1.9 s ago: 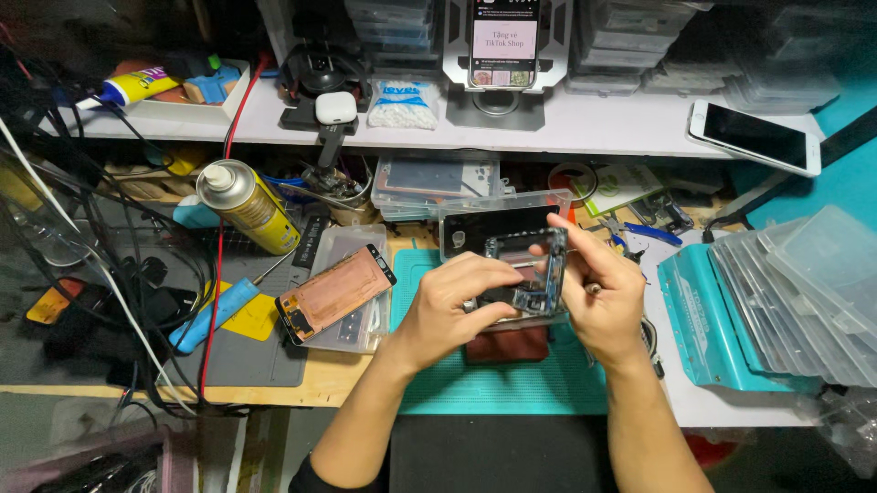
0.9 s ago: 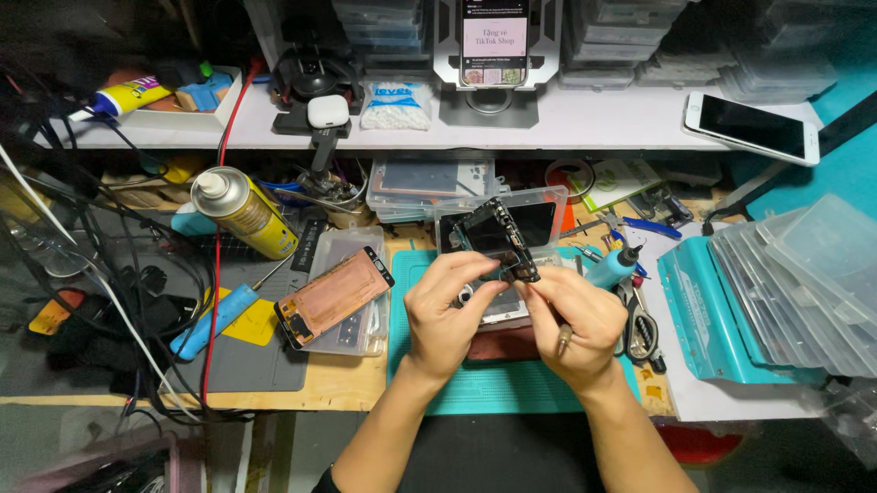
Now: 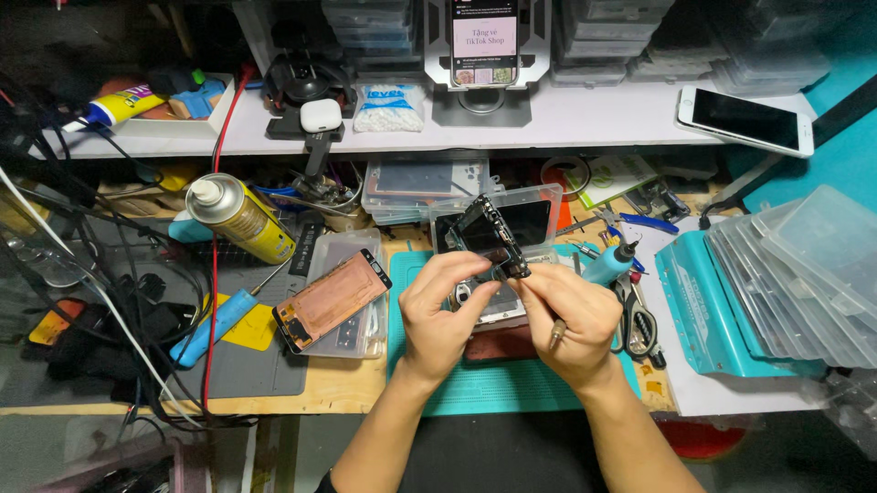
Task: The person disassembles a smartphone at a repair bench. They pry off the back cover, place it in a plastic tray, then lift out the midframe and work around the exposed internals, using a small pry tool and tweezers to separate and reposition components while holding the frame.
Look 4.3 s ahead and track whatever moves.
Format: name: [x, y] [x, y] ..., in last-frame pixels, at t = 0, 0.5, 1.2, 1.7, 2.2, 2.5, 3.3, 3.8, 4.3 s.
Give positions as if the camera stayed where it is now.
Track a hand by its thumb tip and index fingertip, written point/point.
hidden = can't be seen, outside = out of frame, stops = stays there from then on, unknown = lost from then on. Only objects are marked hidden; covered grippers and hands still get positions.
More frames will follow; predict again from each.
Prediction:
phone midframe with blue circuit board: [488, 240] [482, 241] [494, 225] [498, 236] [496, 239] [490, 243] [479, 249] [480, 258] [479, 260]
thin metal tweezers: [555, 325] [554, 323] [569, 294] [580, 276] [568, 281] [568, 286] [546, 293] [544, 295] [542, 302]
left hand: [494, 285]/[481, 265] [493, 283]/[484, 267] [502, 273]/[493, 254] [510, 265]/[492, 249] [512, 264]/[510, 245] [506, 265]/[503, 248] [499, 271]/[489, 239] [498, 273]/[489, 248] [481, 266]/[483, 253]
right hand: [522, 279]/[522, 274] [521, 277]/[518, 271] [532, 263]/[533, 260] [528, 258]/[533, 258] [527, 260]/[530, 265] [525, 262]/[528, 261] [517, 262]/[522, 249] [518, 264]/[524, 255] [517, 271]/[523, 266]

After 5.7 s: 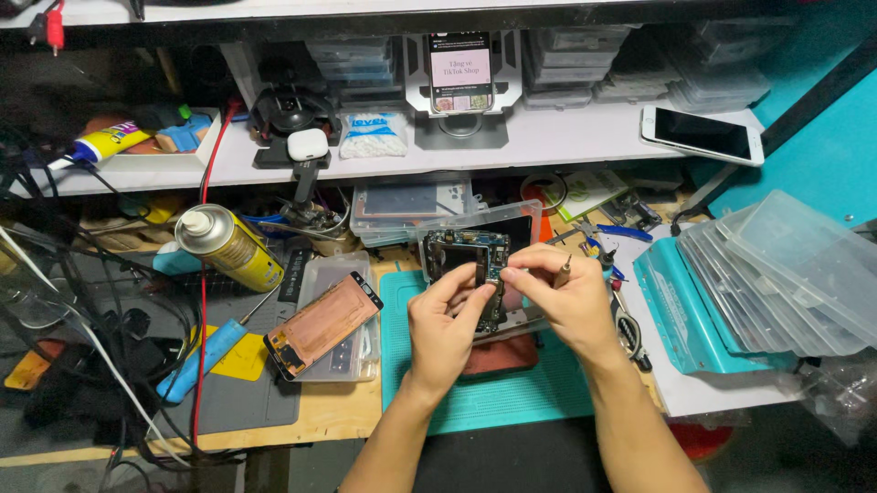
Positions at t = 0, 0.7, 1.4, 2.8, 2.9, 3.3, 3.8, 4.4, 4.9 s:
phone midframe with blue circuit board: [466, 270] [473, 273] [483, 268] [477, 286] [478, 285] [480, 290] stops
thin metal tweezers: [560, 274] [560, 282] [568, 280] [539, 309] [539, 308] [540, 314] [546, 317] stops
left hand: [490, 289]/[488, 264] [495, 289]/[494, 270] [502, 291]/[498, 261] [438, 295]/[436, 282] [438, 296]/[437, 284] [442, 305]/[438, 291] [444, 311]/[443, 295] stops
right hand: [510, 276]/[507, 269] [509, 279]/[514, 280] [513, 275]/[520, 275] [519, 288]/[503, 274] [518, 289]/[503, 274] [514, 298]/[505, 278] [510, 295]/[508, 279] [510, 295]/[507, 282] [516, 289]/[506, 280]

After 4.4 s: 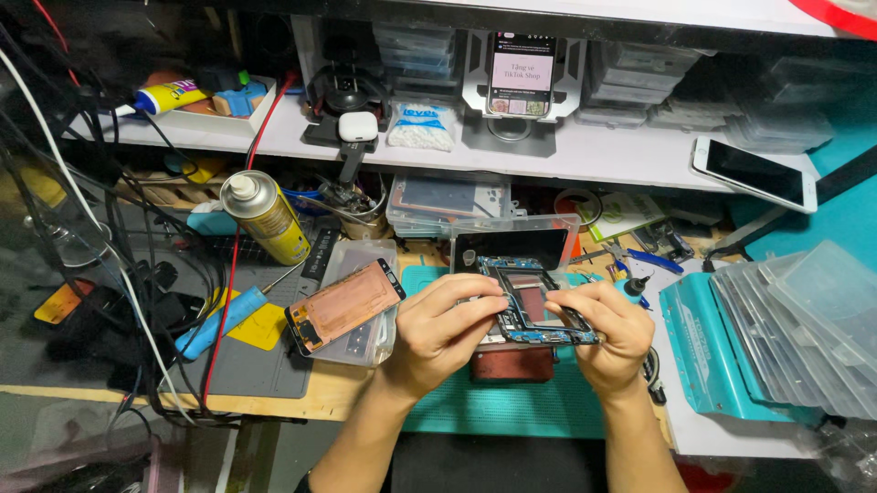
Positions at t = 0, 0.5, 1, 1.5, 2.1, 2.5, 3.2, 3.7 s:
phone midframe with blue circuit board: [534, 300] [532, 298] [536, 298] [535, 298] [538, 300] [544, 298] [531, 259] [470, 254]
thin metal tweezers: [593, 333] [593, 330] hidden hidden hidden hidden [612, 270] [558, 286]
left hand: [494, 312]/[500, 299] [493, 310]/[496, 299] [494, 306]/[495, 293] [497, 313]/[495, 303] [502, 318]/[506, 305] [517, 326]/[520, 307] [558, 302]/[544, 267] [504, 281]/[492, 245]
right hand: [555, 304]/[554, 291] [560, 300]/[553, 288] [567, 299]/[557, 287] [555, 301]/[558, 289] [551, 300]/[559, 288] [556, 289]/[565, 276] [592, 270]/[592, 242] [559, 293]/[557, 276]

